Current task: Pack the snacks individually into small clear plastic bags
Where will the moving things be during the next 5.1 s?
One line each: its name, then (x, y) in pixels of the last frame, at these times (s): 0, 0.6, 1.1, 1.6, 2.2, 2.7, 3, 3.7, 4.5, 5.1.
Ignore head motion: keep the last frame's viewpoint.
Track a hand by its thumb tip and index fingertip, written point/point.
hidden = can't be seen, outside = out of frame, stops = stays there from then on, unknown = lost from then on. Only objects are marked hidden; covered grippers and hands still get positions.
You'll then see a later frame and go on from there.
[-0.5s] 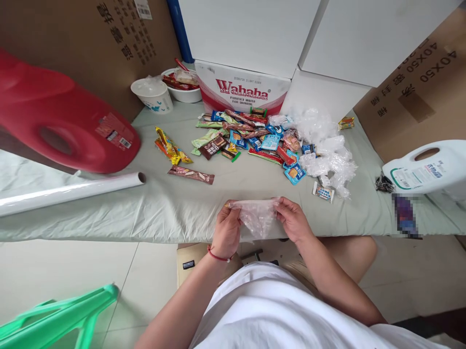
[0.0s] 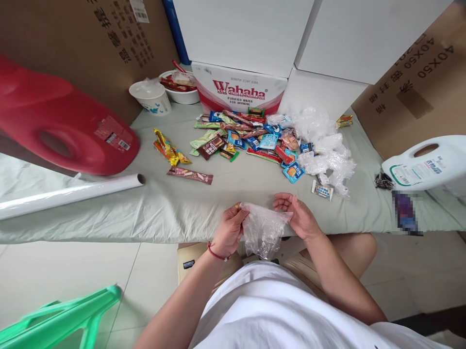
clear plastic bag: (263, 228) (259, 210) (264, 215) (268, 211) (264, 208) (264, 206) (254, 211) (256, 211) (255, 203) (254, 203)
left hand: (253, 207)/(246, 216) (250, 215)/(246, 212) (236, 193)/(231, 202) (239, 183)/(234, 190) (210, 203)/(209, 200) (232, 237)/(240, 223) (228, 241)/(237, 230) (227, 241)/(240, 240) (244, 207)/(251, 201) (255, 217)/(253, 197)
right hand: (296, 194)/(278, 197) (277, 204)/(278, 211) (294, 200)/(294, 205) (302, 186)/(303, 188) (255, 211)/(249, 209) (242, 214)/(242, 218) (250, 189)/(251, 192) (246, 179)/(246, 182) (252, 173)/(257, 174) (267, 194)/(265, 191)

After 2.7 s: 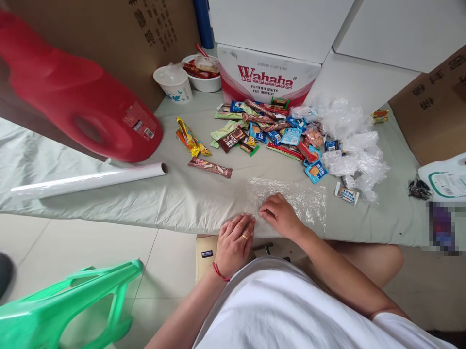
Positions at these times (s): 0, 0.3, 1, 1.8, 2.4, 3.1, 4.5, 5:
clear plastic bag: (284, 206) (274, 210) (275, 209) (274, 201) (272, 201) (273, 198) (265, 207) (267, 219)
left hand: (249, 233)/(258, 220) (245, 237)/(255, 227) (252, 242)/(267, 244) (263, 204)/(270, 199) (273, 215)/(271, 194) (251, 200)/(251, 182) unknown
right hand: (260, 211)/(260, 215) (271, 187)/(272, 190) (266, 175)/(267, 178) (274, 169)/(278, 170) (287, 193)/(285, 189) (298, 162)/(295, 164) (274, 203)/(262, 198) (278, 205)/(271, 201)

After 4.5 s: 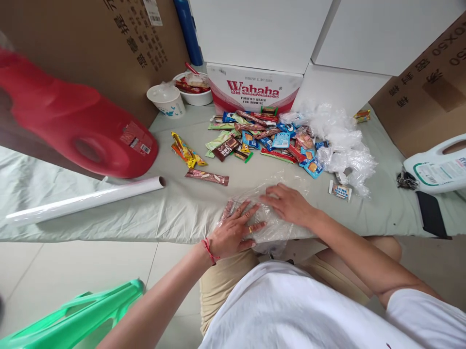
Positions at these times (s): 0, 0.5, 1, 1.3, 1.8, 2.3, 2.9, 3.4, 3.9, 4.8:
clear plastic bag: (264, 211) (267, 223) (267, 233) (282, 227) (279, 215) (273, 211) (270, 209) (269, 209) (270, 205) (264, 208)
right hand: (272, 206)/(260, 202) (275, 208)/(269, 205) (289, 216)/(286, 219) (300, 192)/(300, 195) (315, 182)/(311, 182) (234, 262)/(225, 244) (240, 232)/(236, 233) (221, 231)/(221, 213) (223, 229)/(221, 210) (255, 145)/(250, 137)

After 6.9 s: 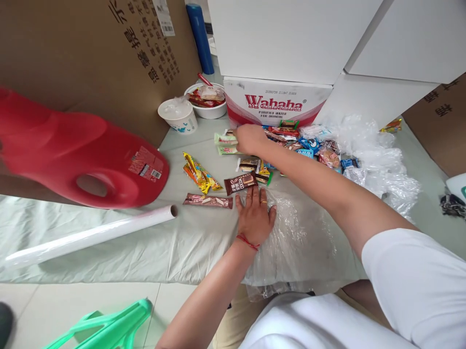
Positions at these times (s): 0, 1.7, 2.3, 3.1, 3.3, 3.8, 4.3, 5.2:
bunch of green and red snack sticks: (232, 142) hidden (276, 216) (276, 211) (272, 214) (273, 218) (281, 220) (281, 220)
red snack stick: hidden hidden (305, 189) (305, 189) (305, 189) (305, 189) (303, 185) (315, 157)
left hand: (274, 205)/(264, 188) (271, 202)/(267, 188) (260, 193)/(266, 187) (255, 191)/(268, 199) (256, 191)/(268, 198) (255, 191)/(270, 198) (267, 202)/(269, 205) (245, 201)/(251, 187)

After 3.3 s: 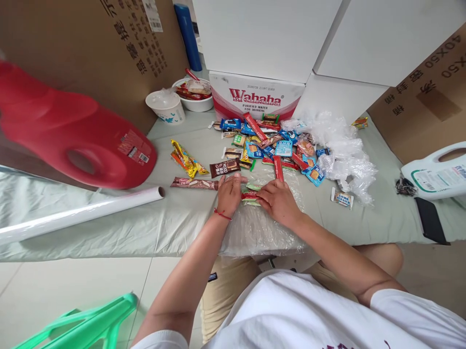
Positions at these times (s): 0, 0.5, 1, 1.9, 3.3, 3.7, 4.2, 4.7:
clear plastic bag: (264, 221) (264, 221) (264, 221) (262, 215) (261, 228) (254, 229) (260, 231) (264, 228)
bunch of green and red snack sticks: (254, 197) (255, 201) (262, 203) (262, 203) (260, 204) (257, 205) (258, 205) (261, 206)
red snack stick: (279, 169) (279, 169) (279, 168) (292, 147) stops
left hand: (238, 174)/(250, 183) (237, 174)/(252, 183) (249, 186)/(251, 189) (229, 185)/(235, 173) (230, 213)/(254, 198) (198, 229)/(209, 235) (253, 228)/(264, 226) (240, 226)/(265, 210)
right hand: (256, 200)/(254, 194) (255, 210)/(248, 195) (271, 180)/(272, 173) (259, 174)/(258, 169) (267, 223)/(256, 222) (267, 222)/(257, 224) (270, 235)/(261, 229) (277, 226)/(273, 228)

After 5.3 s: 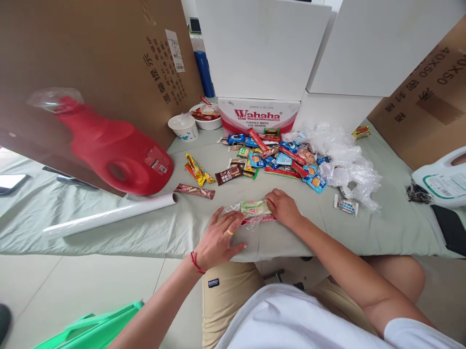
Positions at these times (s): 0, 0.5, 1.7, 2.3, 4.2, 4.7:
clear plastic bag: (253, 213) (255, 211) (270, 213) (258, 206) (379, 154) hidden
bunch of green and red snack sticks: (256, 211) (258, 211) (269, 213) (257, 206) (378, 157) hidden
left hand: (241, 238)/(247, 215) (224, 206)/(222, 201) (257, 214)/(259, 213) (258, 216)/(260, 212) unknown
right hand: (266, 200)/(266, 202) (267, 201)/(267, 204) (285, 208)/(284, 206) (268, 206)/(266, 207) (390, 148)/(383, 152) unknown

